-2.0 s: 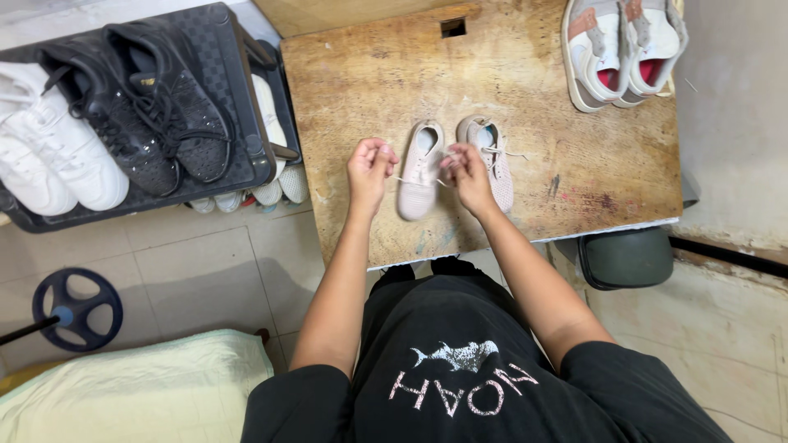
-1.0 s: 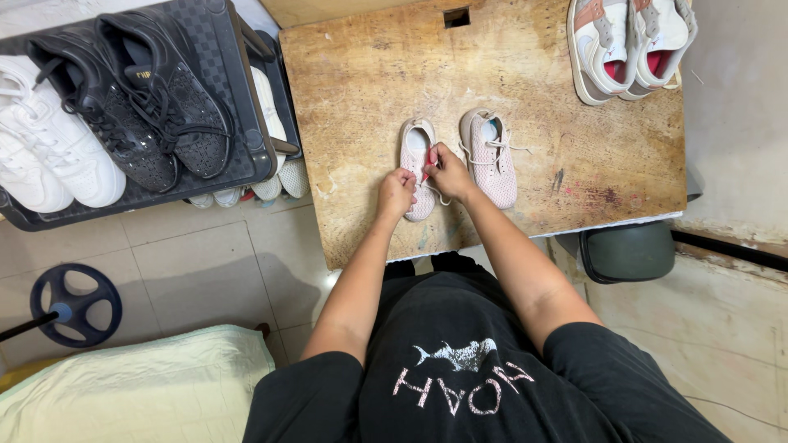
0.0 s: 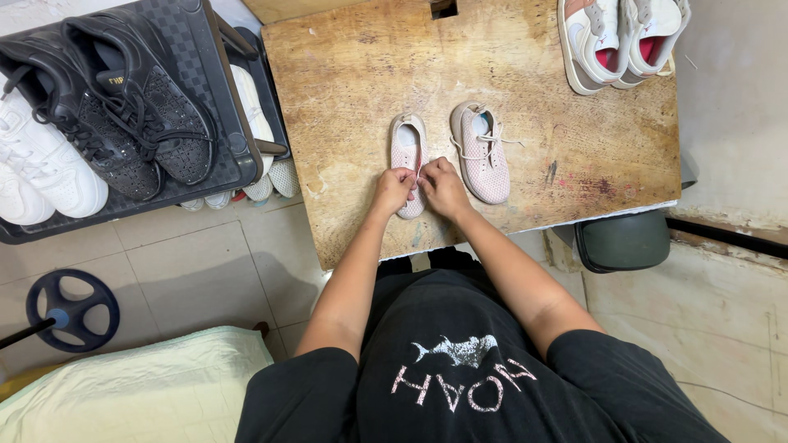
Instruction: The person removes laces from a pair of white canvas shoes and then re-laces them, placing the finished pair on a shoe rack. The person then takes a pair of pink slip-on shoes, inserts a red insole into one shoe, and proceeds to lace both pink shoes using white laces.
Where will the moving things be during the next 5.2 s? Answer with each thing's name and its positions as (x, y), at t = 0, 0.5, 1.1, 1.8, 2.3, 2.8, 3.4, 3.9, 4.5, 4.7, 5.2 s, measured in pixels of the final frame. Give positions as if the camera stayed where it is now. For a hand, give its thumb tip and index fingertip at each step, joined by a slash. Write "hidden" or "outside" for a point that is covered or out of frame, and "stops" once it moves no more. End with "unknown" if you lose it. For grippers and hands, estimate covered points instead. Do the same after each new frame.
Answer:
white shoelace: (416, 182) (426, 178) (419, 180) (415, 171) (409, 162) (408, 179) stops
left hand: (415, 176)/(418, 177) (410, 195)/(402, 168) (396, 179)/(399, 159) (396, 175)/(398, 169) (397, 177)/(383, 157) (400, 179)/(387, 159) (400, 178)/(389, 160) (401, 179)/(390, 161) (399, 178)/(391, 162) (401, 185)/(397, 162) (404, 182)/(401, 179)
right hand: (421, 180)/(423, 176) (468, 141)/(470, 153) (420, 193)/(426, 186) (434, 146)/(432, 148) (416, 149)/(412, 146) (411, 177)/(411, 172) (413, 179)/(415, 177) (408, 176)/(411, 171) (408, 179)/(410, 176) stops

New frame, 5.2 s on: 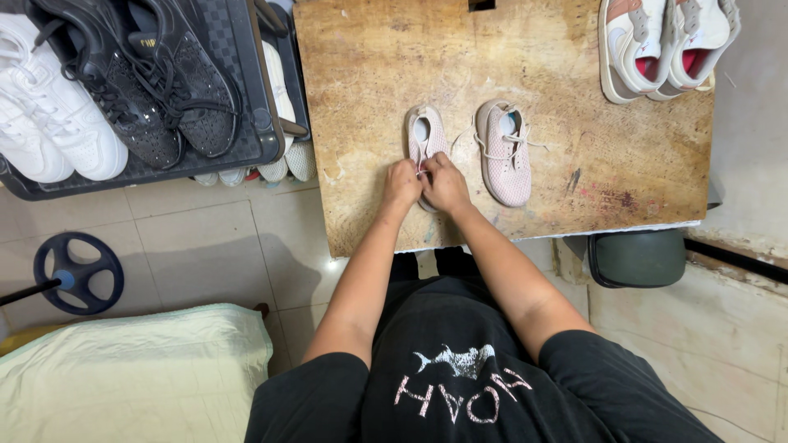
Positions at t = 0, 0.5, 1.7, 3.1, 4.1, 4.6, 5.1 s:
white shoelace: (421, 174) (418, 175) (421, 157) (436, 156) (435, 164) (440, 167) (444, 165)
left hand: (418, 175)/(415, 171) (412, 177)/(412, 177) (418, 156)/(418, 146) (431, 162)/(430, 151) (423, 168)/(429, 149) (435, 168)/(431, 152) (438, 156)/(431, 158)
right hand: (422, 175)/(424, 168) (423, 176)/(417, 167) (433, 152)/(427, 136) (442, 144)/(443, 137) (451, 163)/(451, 163) (458, 161)/(458, 163) (475, 156)/(473, 157)

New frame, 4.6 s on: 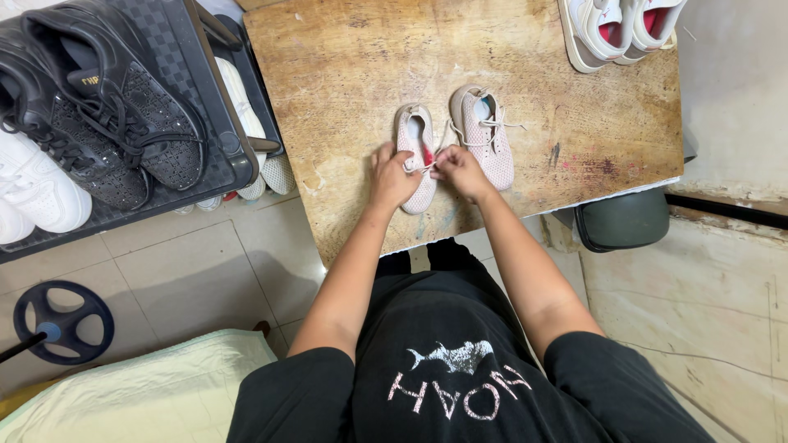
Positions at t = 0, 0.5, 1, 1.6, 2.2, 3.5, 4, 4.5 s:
left hand: (416, 172)/(410, 155) (418, 158)/(410, 161) (412, 180)/(413, 160) (404, 151)/(408, 147) (411, 171)/(415, 165) (408, 166)/(407, 162) (409, 156)/(408, 152) (399, 167)/(414, 146)
right hand: (438, 160)/(438, 162) (455, 155)/(453, 156) (450, 154)/(447, 156) (473, 136)/(463, 147) (435, 160)/(430, 150) (425, 181)/(416, 164) (427, 182)/(421, 156) (423, 167)/(420, 160)

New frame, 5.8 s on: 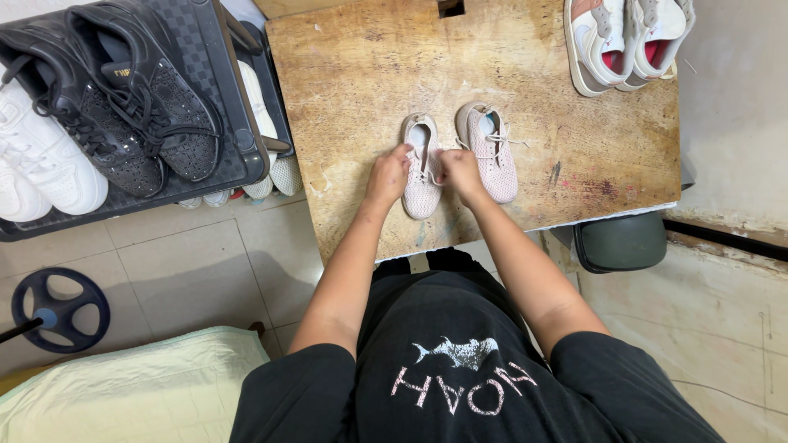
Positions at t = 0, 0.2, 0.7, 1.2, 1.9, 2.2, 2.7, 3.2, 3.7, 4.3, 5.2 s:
white shoelace: (427, 176) (420, 169) (425, 170) (426, 166) (427, 164) (438, 160) (426, 170) (418, 158) (410, 166) (409, 172) (410, 175)
left hand: (405, 161)/(411, 149) (416, 163)/(415, 161) (416, 163)/(420, 162) (423, 162)/(422, 161) (420, 176)/(423, 153) (409, 181)/(419, 152) (404, 161)/(404, 155) (403, 166)/(409, 155) (403, 168)/(405, 162) (400, 168)/(401, 165) (408, 177)/(403, 173)
right hand: (438, 149)/(442, 170) (429, 155)/(437, 160) (433, 154)/(431, 160) (433, 154)/(430, 158) (444, 157)/(440, 159) (484, 150)/(480, 155) (454, 182)/(451, 174) (421, 149)/(421, 145) (417, 164)/(414, 158) (416, 173)/(415, 168) (413, 171)/(411, 168)

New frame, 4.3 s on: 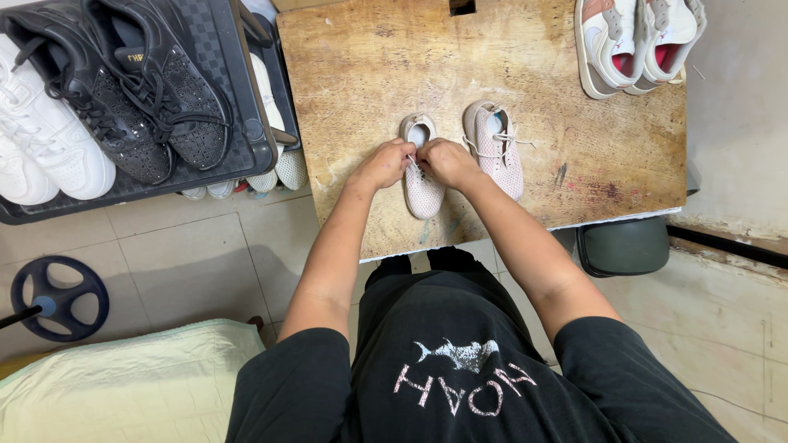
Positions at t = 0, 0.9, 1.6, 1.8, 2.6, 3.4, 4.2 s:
white shoelace: (417, 166) (418, 169) (412, 173) (412, 173) (410, 176) (411, 170) (434, 164)
left hand: (409, 162)/(410, 159) (416, 171)/(411, 166) (408, 171)/(403, 167) (408, 172)/(404, 167) (403, 185)/(401, 186) (398, 145)/(403, 150) (431, 164)/(428, 159)
right hand: (424, 167)/(423, 162) (420, 166)/(418, 162) (415, 175)/(410, 166) (418, 174)/(410, 166) (420, 171)/(412, 160) (434, 166)/(418, 156) (436, 159)/(434, 149)

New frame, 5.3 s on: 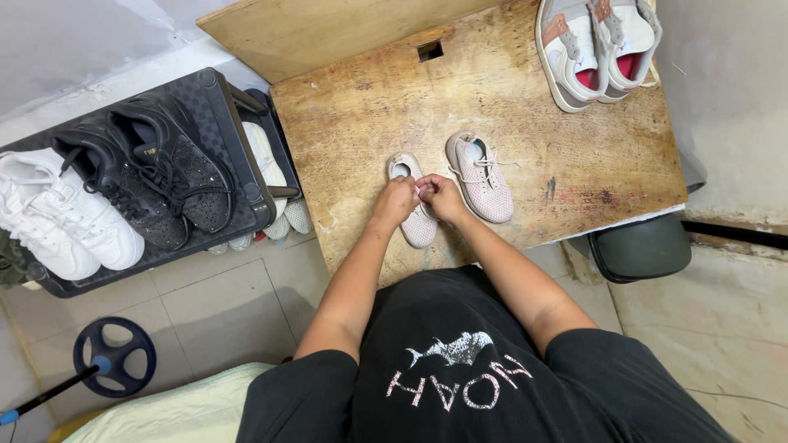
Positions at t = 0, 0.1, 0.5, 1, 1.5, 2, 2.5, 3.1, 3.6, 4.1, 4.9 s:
white shoelace: (419, 197) (419, 196) (416, 196) (419, 200) (421, 198) (418, 198) (413, 204) (410, 195) stops
left hand: (417, 195)/(412, 187) (417, 193)/(413, 188) (414, 188)/(418, 179) (420, 191)/(407, 188) (419, 188)/(408, 188) (399, 190)/(401, 182) (389, 196)/(398, 192) (389, 195)/(396, 187) (393, 196)/(393, 190) (394, 195)/(393, 190) (398, 202)/(396, 193)
right hand: (420, 194)/(417, 186) (420, 195)/(417, 186) (422, 194)/(421, 190) (421, 194)/(420, 194) (419, 194)/(419, 200) (441, 185)/(438, 192) (423, 209)/(427, 208) (406, 181)/(410, 182) (403, 186)/(404, 185) (404, 194)/(403, 189) (412, 197)/(409, 193)

